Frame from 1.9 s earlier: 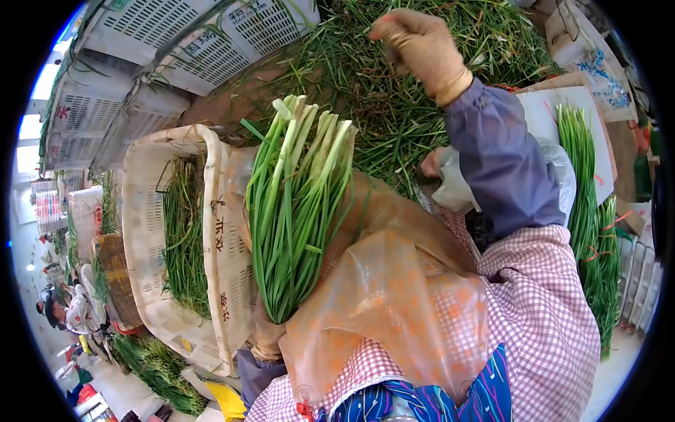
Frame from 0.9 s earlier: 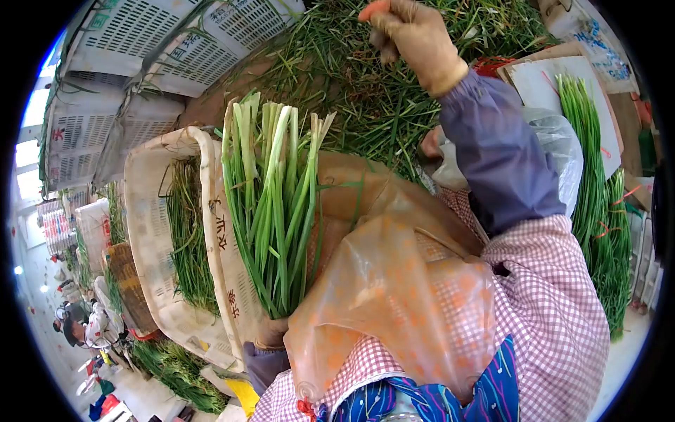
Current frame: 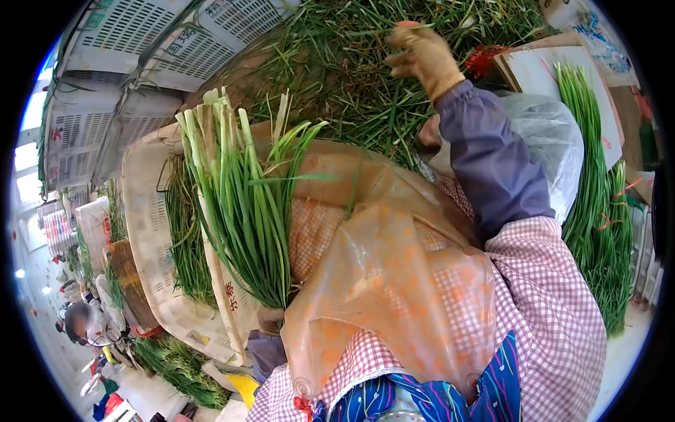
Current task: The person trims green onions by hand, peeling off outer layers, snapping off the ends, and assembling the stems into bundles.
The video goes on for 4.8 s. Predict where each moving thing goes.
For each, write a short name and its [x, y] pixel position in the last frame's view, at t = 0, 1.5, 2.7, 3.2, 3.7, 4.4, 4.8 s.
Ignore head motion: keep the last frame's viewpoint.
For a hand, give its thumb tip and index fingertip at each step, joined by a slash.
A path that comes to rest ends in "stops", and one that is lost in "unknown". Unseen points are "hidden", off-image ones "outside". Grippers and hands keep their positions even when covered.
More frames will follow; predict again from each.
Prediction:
right hand: [394, 33]/[393, 27] [344, 51]/[339, 42] [330, 82]/[329, 59] [374, 37]/[369, 42] [316, 132]/[314, 151] [324, 113]/[321, 119] [332, 117]/[316, 133]

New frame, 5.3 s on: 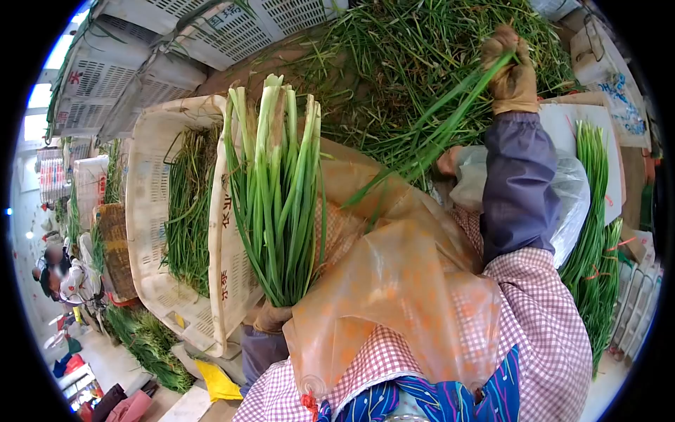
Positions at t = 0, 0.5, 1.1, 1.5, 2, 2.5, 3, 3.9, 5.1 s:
bunch of trimmed green onions: [448, 121] [352, 153] [416, 110] [358, 152] [385, 138] [433, 92] [368, 128] [438, 87] [360, 158]
right hand: [528, 34]/[519, 31] [305, 140]/[300, 147] [386, 76]/[379, 87] [321, 149]/[324, 141] [345, 114]/[330, 118] [464, 48]/[443, 53] [343, 93]/[329, 110] [453, 32]/[438, 32] [316, 118]/[317, 124]

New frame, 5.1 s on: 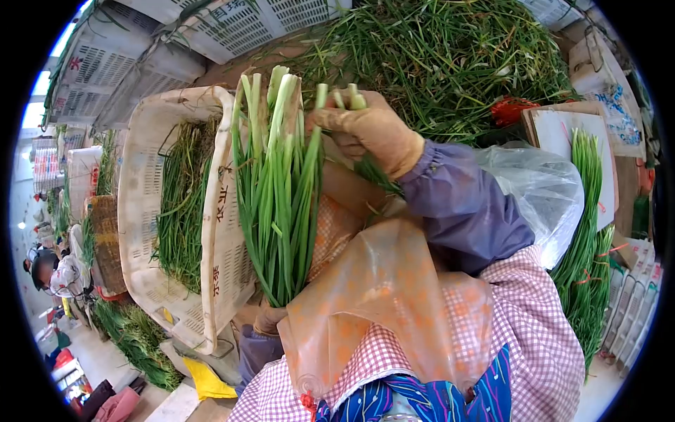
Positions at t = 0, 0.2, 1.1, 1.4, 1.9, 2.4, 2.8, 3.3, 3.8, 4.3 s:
bunch of trimmed green onions: [364, 153] [391, 156] [430, 86] [360, 144] [352, 157] [377, 175] [356, 180] [349, 183] [413, 129] [364, 164]
right hand: [322, 111]/[322, 117] [361, 117]/[354, 129] [450, 30]/[438, 31] [304, 134]/[311, 128] [301, 127]/[300, 124] [335, 153]/[336, 151] [310, 179]/[287, 163] [297, 168]/[300, 164] [410, 57]/[404, 61] [312, 147]/[312, 134]

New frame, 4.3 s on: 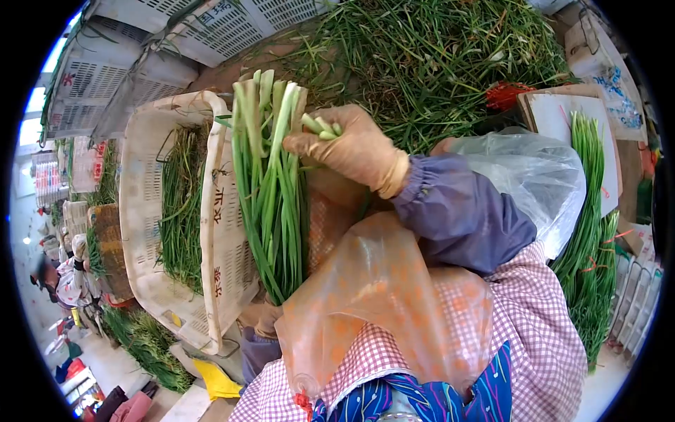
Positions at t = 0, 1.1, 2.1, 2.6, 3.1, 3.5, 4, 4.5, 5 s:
bunch of trimmed green onions: [348, 158] [403, 156] [462, 108] [396, 142] [373, 144] [369, 165] [438, 110] [406, 114] [344, 159]
left hand: [296, 301]/[289, 274] [302, 309]/[295, 280] [302, 313]/[294, 281] [296, 311]/[286, 278] [293, 305]/[280, 270] [294, 309]/[283, 273] [294, 311]/[282, 272] [281, 311]/[268, 270] [276, 314]/[260, 269]
right hand: [293, 145]/[295, 132] [365, 107]/[361, 109] [471, 31]/[473, 34] [364, 91]/[361, 99] [320, 107]/[322, 103] [318, 149]/[324, 149] [428, 43]/[431, 36] [407, 27]/[395, 35] [288, 128]/[294, 128]

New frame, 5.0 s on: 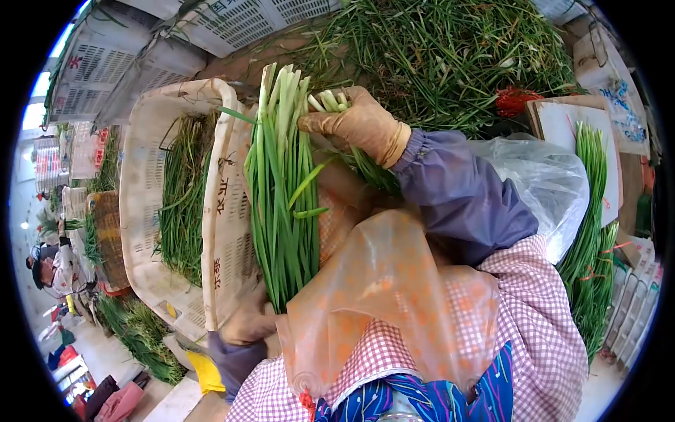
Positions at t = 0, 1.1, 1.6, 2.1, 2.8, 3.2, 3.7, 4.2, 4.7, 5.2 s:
bunch of untrimmed green onions: [283, 190] [317, 183] [325, 175] [334, 172] [306, 181] [300, 177] [307, 174] [302, 175] [299, 178] [303, 182]
bunch of trimmed green onions: [359, 153] [462, 102] [408, 153] [409, 153] [459, 103] [422, 119] [393, 150] [451, 115] [413, 129] [381, 162]
left hand: [278, 309]/[263, 262] [311, 163]/[335, 153] [320, 164]/[345, 151] [348, 160]/[354, 143] [310, 160]/[318, 146] [310, 162]/[315, 145] [306, 156]/[329, 138] [306, 156]/[323, 141] [301, 161]/[310, 132] [308, 161]/[321, 135]
right hand: [304, 119]/[309, 119] [488, 25]/[481, 20] [363, 122]/[364, 121] [352, 117]/[349, 105] [509, 16]/[493, 14] [411, 51]/[400, 54] [333, 122]/[329, 113] [400, 55]/[403, 40] [366, 77]/[361, 73] [325, 132]/[323, 129]

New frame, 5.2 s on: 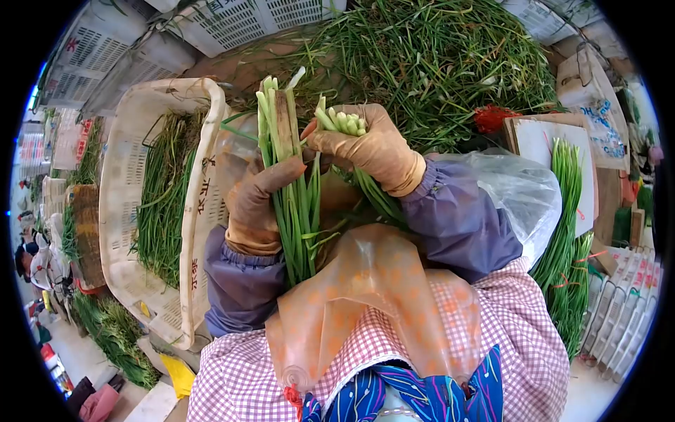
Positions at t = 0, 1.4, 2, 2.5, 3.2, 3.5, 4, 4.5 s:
bunch of untrimmed green onions: [290, 185] [292, 179] [277, 186] [201, 211] [355, 177] [345, 171] [345, 175] [338, 172]
bunch of trimmed green onions: [364, 169] [366, 165] [382, 150] [450, 129] [438, 170] [431, 170] [415, 163] [409, 156]
left hand: [297, 164]/[310, 141] [289, 161]/[298, 123] [279, 145]/[291, 133] [163, 173]/[166, 150] [380, 147]/[378, 134] [367, 147]/[360, 138] [371, 154]/[361, 143] [374, 155]/[361, 145]
right hand: [314, 139]/[312, 136] [315, 126]/[313, 119] [360, 100]/[354, 99] [475, 66]/[471, 70] [394, 133]/[392, 132] [393, 132]/[397, 132] [382, 125]/[380, 120] [371, 108]/[369, 106]

